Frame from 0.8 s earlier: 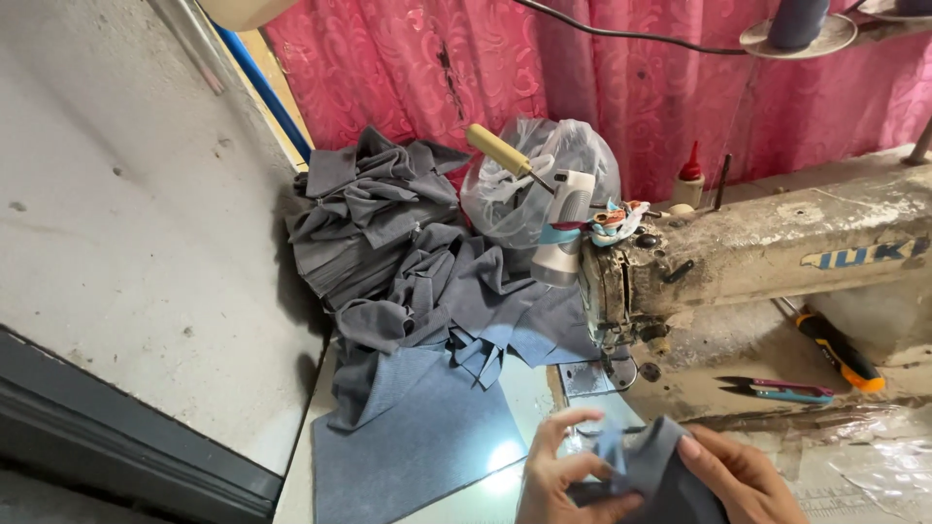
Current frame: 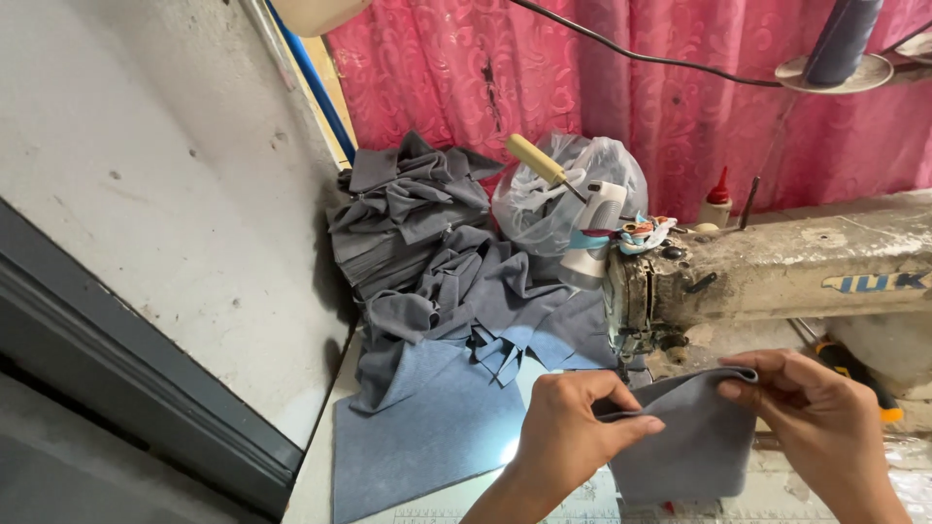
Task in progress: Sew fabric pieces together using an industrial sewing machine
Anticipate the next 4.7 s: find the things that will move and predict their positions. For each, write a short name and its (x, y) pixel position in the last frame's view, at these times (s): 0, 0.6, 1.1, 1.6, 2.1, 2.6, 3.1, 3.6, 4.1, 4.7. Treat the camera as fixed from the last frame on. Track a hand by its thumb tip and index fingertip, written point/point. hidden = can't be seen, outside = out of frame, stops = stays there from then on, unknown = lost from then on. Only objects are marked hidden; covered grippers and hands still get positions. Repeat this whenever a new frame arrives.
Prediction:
folded blue-gray fabric piece: (684, 434) (654, 454) (614, 451) (609, 439) (616, 435) (619, 431) (609, 414) (600, 384) (593, 347) (575, 342)
left hand: (660, 425)/(635, 418) (614, 436)/(599, 403) (581, 400)/(575, 394) (648, 453)/(637, 412) (645, 435)/(630, 392) (636, 420)/(629, 381) (623, 470)/(631, 431) (616, 398)/(615, 363) (602, 362)/(602, 334) (582, 298)/(569, 290)
right hand: (724, 391)/(726, 366) (716, 426)/(710, 384) (647, 410)/(647, 378) (657, 414)/(654, 396) (656, 410)/(652, 385) (654, 396)/(649, 371) (680, 502)/(660, 474) (662, 422)/(648, 409) (658, 396)/(646, 366) (666, 393)/(657, 364)

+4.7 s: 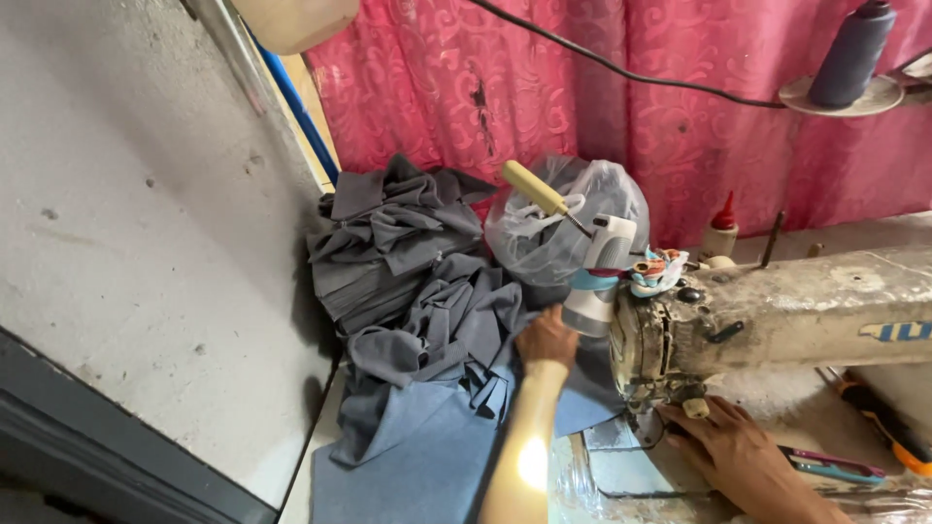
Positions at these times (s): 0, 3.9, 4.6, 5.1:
folded blue-gray fabric piece: (571, 378) (517, 404) stops
left hand: (577, 330)/(564, 321) (681, 344)/(655, 348) (664, 429)/(657, 429) (684, 408)/(666, 429)

